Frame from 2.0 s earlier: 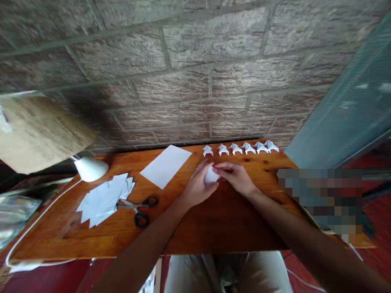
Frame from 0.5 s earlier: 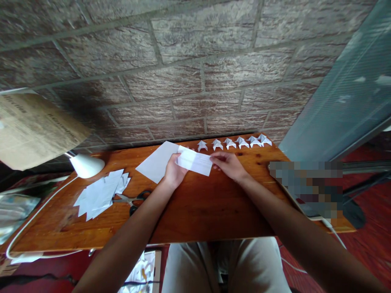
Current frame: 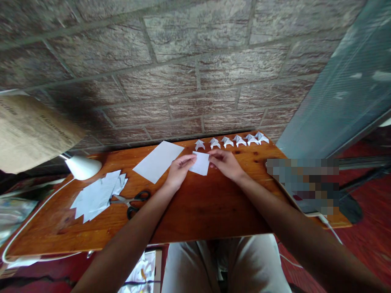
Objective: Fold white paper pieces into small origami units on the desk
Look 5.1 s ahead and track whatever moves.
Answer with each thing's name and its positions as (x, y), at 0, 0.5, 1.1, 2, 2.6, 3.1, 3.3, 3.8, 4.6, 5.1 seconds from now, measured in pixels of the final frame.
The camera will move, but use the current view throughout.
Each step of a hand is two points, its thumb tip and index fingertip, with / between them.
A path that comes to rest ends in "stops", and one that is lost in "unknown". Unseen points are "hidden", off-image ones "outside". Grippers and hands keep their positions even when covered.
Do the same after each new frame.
small folded white paper: (199, 164) (199, 164) (198, 164) (197, 168) (199, 171) (201, 166) (202, 164) (201, 163) (196, 171) (196, 170)
left hand: (196, 159)/(197, 156) (196, 160)/(196, 155) (196, 160)/(196, 157) (194, 157)/(196, 160) (196, 159)/(198, 161) (197, 161)/(198, 169) (197, 162)/(199, 167) (195, 161)/(199, 163) (196, 161)/(198, 162) (192, 157)/(198, 157)
right hand: (206, 157)/(206, 156) (204, 158)/(204, 158) (204, 159)/(204, 159) (203, 163)/(204, 162) (202, 164)/(201, 165) (206, 160)/(206, 160) (207, 158)/(207, 158) (208, 158)/(208, 159) (200, 165)/(200, 165) (202, 162)/(200, 163)

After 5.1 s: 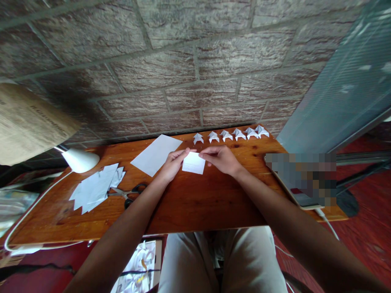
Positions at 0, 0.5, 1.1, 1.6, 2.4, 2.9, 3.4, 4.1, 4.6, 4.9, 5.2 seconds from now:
small folded white paper: (194, 163) (193, 163) (192, 161) (192, 162) (193, 160) (195, 156) (197, 153) (188, 161) stops
left hand: (190, 150)/(196, 150) (195, 156)/(195, 154) (195, 158)/(195, 155) (196, 158)/(194, 156) (195, 157)/(195, 156) (191, 152)/(195, 159) (189, 151)/(194, 159) (187, 150)/(190, 154) (192, 156)/(192, 157) (193, 156)/(193, 159) (193, 157)/(194, 155)
right hand: (199, 155)/(198, 156) (199, 157)/(198, 157) (199, 157)/(199, 157) (199, 158)/(199, 157) (200, 153)/(200, 154) (203, 150)/(204, 152) (205, 147)/(206, 147) (194, 155)/(194, 155) (195, 156)/(196, 157) (196, 156)/(196, 155) (195, 157)/(196, 153)

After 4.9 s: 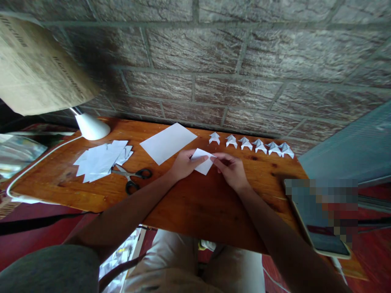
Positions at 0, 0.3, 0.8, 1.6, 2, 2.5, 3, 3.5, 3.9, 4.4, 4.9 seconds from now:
small folded white paper: (203, 161) (204, 162) (205, 160) (225, 152) (202, 162) (209, 162) (207, 162) (207, 164) (206, 164) (209, 165) (205, 165)
black-handled scissors: (130, 177) (130, 177) (130, 177) (130, 177) (130, 177) (130, 177) (129, 174) (99, 180) stops
pile of white paper pieces: (103, 160) (103, 160) (103, 160) (103, 160) (103, 160) (103, 160) (103, 160) (104, 155) (92, 152) stops
left hand: (208, 158)/(206, 159) (208, 159)/(208, 156) (211, 154)/(210, 156) (234, 135)/(230, 146) (206, 156)/(206, 157) (208, 168)/(209, 158) (131, 193)/(141, 182) (117, 161)/(121, 147) (112, 148)/(115, 137) (212, 158)/(213, 158) (206, 154)/(208, 154)
right hand: (212, 158)/(211, 157) (211, 160)/(211, 155) (216, 158)/(214, 158) (234, 148)/(231, 150) (208, 158)/(208, 159) (216, 157)/(216, 156) (213, 158)/(214, 156) (213, 159)/(214, 157) (213, 159)/(213, 158) (216, 160)/(215, 159) (217, 156)/(216, 159)

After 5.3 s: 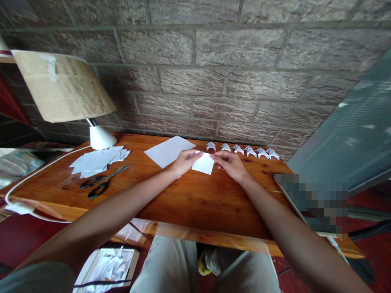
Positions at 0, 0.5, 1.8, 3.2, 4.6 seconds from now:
small folded white paper: (203, 163) (206, 164) (204, 164) (212, 160) (212, 162)
left hand: (204, 153)/(205, 155) (204, 154)/(205, 159) (204, 156)/(200, 164) (213, 151)/(212, 152) (213, 156)/(212, 154)
right hand: (211, 156)/(211, 158) (214, 152)/(214, 156) (207, 158)/(212, 163) (221, 155)/(218, 154) (218, 158)/(217, 158)

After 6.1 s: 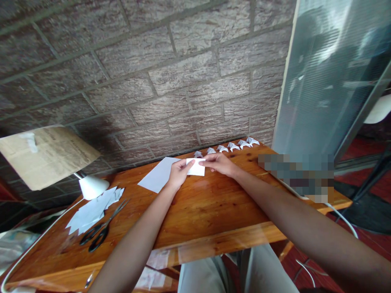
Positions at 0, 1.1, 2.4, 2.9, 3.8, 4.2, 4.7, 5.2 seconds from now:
left hand: (195, 160)/(196, 162) (195, 161)/(198, 162) (197, 163)/(197, 161) (197, 164)/(197, 162) (193, 159)/(198, 164) (193, 159)/(198, 164) (193, 159)/(197, 164) (193, 159)/(191, 155)

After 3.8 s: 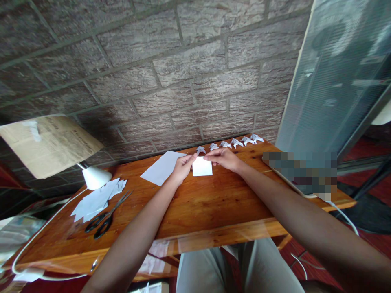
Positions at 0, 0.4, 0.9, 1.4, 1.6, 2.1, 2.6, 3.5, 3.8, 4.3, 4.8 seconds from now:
small folded white paper: (202, 166) (204, 166) (202, 166) (200, 159) (199, 159) (202, 160) (203, 159) (199, 159) (199, 159) (202, 161) (199, 158)
left hand: (197, 155)/(201, 160) (197, 155)/(201, 160) (197, 155)/(200, 160) (197, 156)/(195, 151) (198, 157)/(192, 147) (208, 166)/(201, 159) (205, 163)/(202, 159) (198, 161)/(197, 148) (195, 161)/(199, 148) (199, 158)/(199, 148) (197, 159)/(195, 142)
right hand: (205, 159)/(204, 160) (206, 157)/(205, 158) (206, 158)/(205, 159) (206, 156)/(207, 157) (205, 158)/(205, 159) (204, 158)/(203, 154) (205, 156)/(202, 150) (201, 161)/(198, 153) stops

